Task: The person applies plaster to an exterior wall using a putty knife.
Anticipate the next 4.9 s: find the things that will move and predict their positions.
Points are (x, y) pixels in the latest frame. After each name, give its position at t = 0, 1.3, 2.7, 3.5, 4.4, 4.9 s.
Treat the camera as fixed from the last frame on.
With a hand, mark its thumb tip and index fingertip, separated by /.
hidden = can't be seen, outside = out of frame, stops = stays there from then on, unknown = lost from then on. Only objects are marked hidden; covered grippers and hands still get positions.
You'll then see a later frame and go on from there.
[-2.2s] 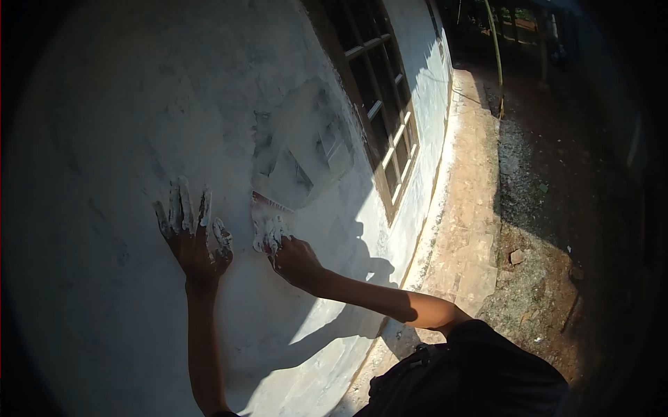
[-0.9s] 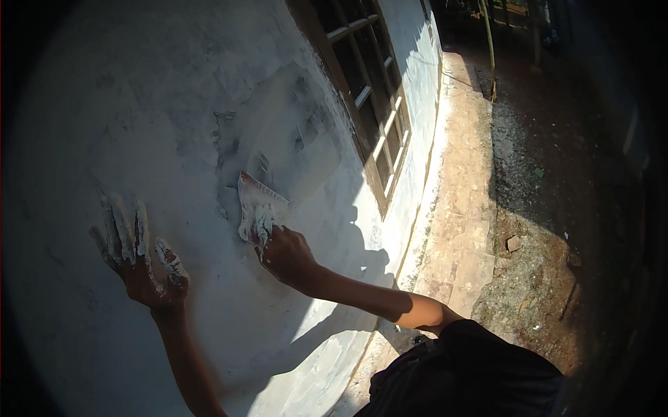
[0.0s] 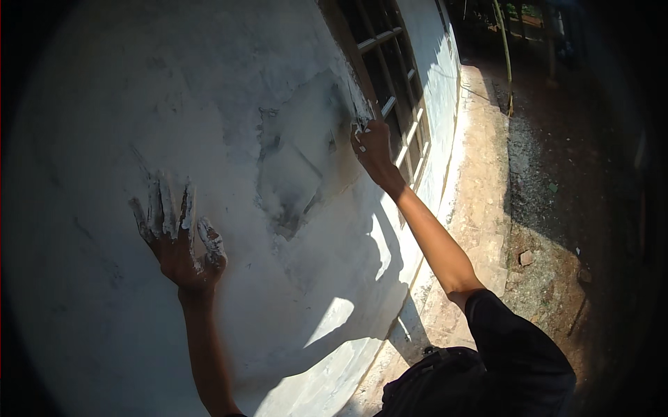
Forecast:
plaster-covered red putty knife: (359, 104) (365, 103) (313, 208) (322, 199) (277, 251) (271, 242)
right hand: (354, 141)/(359, 146) (363, 138)/(369, 145) (318, 241)/(319, 237) (320, 235)/(325, 236) (294, 288)/(294, 284) (288, 284)/(292, 278)

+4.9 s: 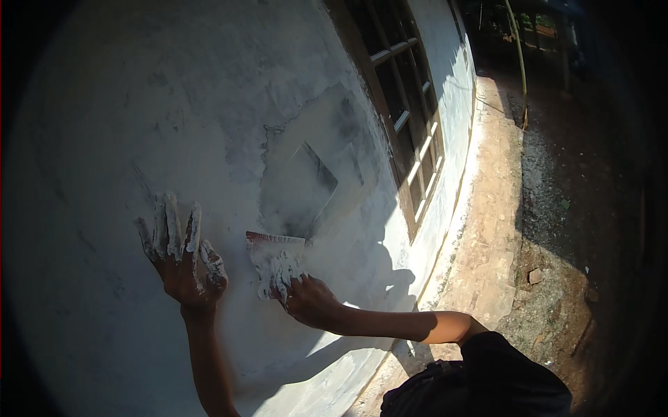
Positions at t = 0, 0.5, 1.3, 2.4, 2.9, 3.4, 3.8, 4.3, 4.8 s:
plaster-covered red putty knife: (276, 256) (373, 152) (296, 190) (354, 143) (279, 220) (352, 155) (326, 194) (330, 220) (333, 243)
left hand: (201, 241)/(191, 206) (203, 240)/(196, 204) (204, 243)/(197, 208) (207, 243)/(199, 209) (202, 255)/(191, 215) (204, 247)/(196, 210) (205, 247)/(196, 209) (201, 248)/(193, 211) (205, 244)/(196, 207)
right hand: (291, 299)/(295, 294) (373, 173)/(378, 180) (301, 237)/(306, 236) (354, 180)/(353, 172) (293, 260)/(294, 253) (352, 185)/(351, 185) (325, 243)/(324, 233) (335, 260)/(332, 251) (341, 271)/(333, 260)

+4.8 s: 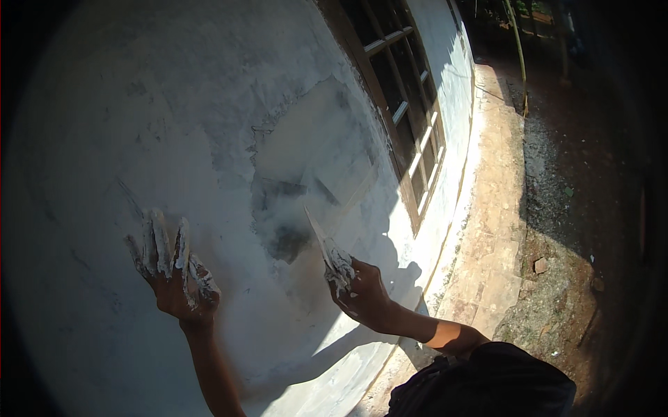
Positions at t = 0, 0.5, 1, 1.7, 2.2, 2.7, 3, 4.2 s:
plaster-covered red putty knife: (328, 248) (325, 196) (299, 208) (282, 267) (289, 237) (387, 138) (329, 182) (279, 250)
left hand: (189, 264)/(177, 224) (177, 268)/(166, 228) (182, 262)/(174, 223) (201, 248)/(198, 216) (209, 251)/(204, 217) (210, 251)/(206, 216) (209, 261)/(198, 224) (201, 252)/(197, 219)
right hand: (337, 277)/(329, 267) (314, 234)/(318, 236) (305, 259)/(306, 251) (292, 306)/(296, 298) (288, 283)/(293, 280) (380, 161)/(386, 166) (321, 210)/(331, 217) (293, 289)/(291, 278)

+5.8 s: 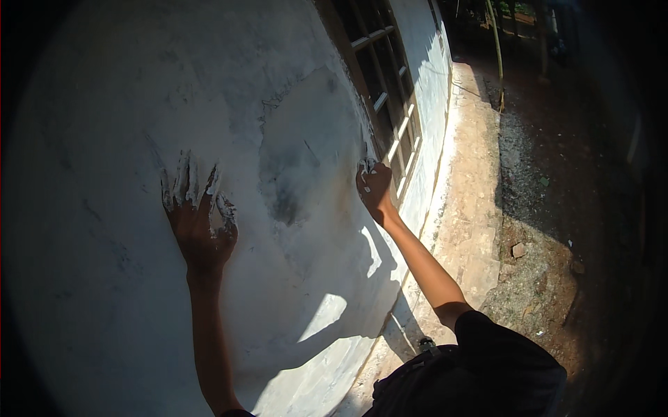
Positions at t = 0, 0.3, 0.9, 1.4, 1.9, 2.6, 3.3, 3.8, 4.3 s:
plaster-covered red putty knife: (366, 149) (341, 147) (327, 171) (270, 251) (285, 226) (301, 233) (378, 124) (295, 191) (376, 118)
right hand: (363, 173)/(366, 182) (332, 168)/(339, 173) (322, 207)/(324, 209) (284, 285)/(289, 281) (284, 269)/(292, 268) (303, 267)/(300, 259) (376, 150)/(382, 154) (293, 235)/(300, 233) (360, 148)/(367, 152)

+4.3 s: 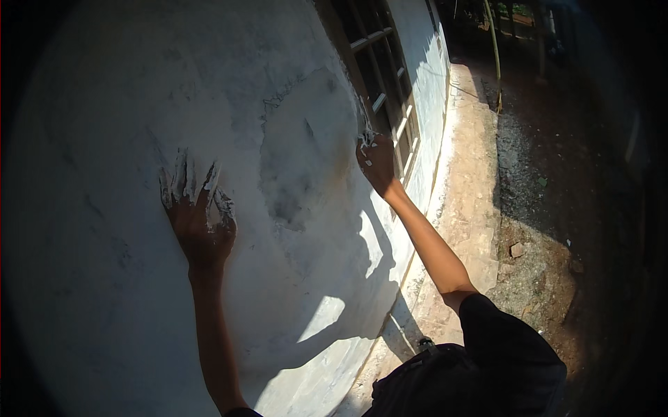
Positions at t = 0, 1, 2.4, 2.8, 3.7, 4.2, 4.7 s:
plaster-covered red putty knife: (365, 123) (357, 108) (337, 137) (269, 225) (301, 230) (271, 235) (367, 148)
right hand: (350, 153)/(357, 156) (354, 130)/(359, 135) (337, 160)/(338, 161) (281, 266)/(279, 255) (303, 263)/(302, 256) (277, 281)/(281, 280) (360, 169)/(364, 172)

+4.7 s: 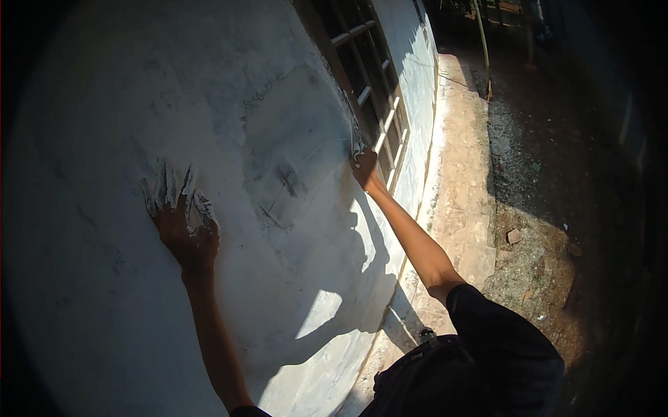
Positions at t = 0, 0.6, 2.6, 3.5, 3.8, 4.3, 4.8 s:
plaster-covered red putty knife: (356, 138) (263, 221) (360, 146) (317, 218) (312, 238) (317, 228) (332, 249)
left hand: (201, 202)/(186, 177) (192, 204)/(182, 181) (200, 207)/(191, 176) (288, 292)/(274, 287) (339, 260)/(330, 253) (330, 257)/(315, 256) (341, 248)/(318, 256)
right hand: (349, 159)/(354, 163) (269, 265)/(274, 261) (355, 180)/(361, 181) (351, 221)/(341, 213) (348, 248)/(340, 227) (351, 234)/(341, 216) (352, 231)/(346, 223)

